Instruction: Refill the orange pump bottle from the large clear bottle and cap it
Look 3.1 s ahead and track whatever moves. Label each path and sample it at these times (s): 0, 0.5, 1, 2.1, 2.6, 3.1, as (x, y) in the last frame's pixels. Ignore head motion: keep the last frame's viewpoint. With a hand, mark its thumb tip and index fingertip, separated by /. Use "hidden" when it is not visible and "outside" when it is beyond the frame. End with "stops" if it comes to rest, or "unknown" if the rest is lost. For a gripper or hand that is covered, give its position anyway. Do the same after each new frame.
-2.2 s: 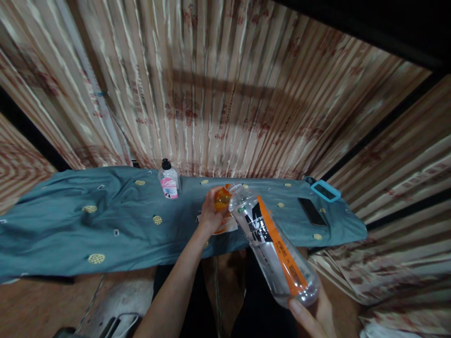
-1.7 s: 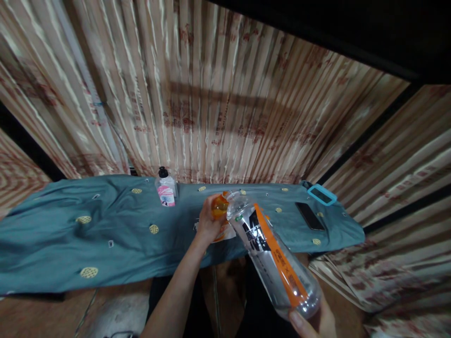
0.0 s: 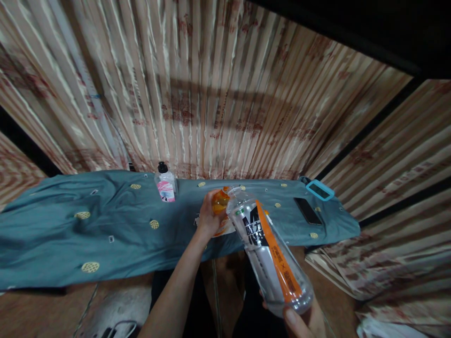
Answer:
right hand: (291, 299)/(285, 261) (291, 297)/(289, 274) (291, 294)/(293, 266) (292, 288)/(292, 255) stops

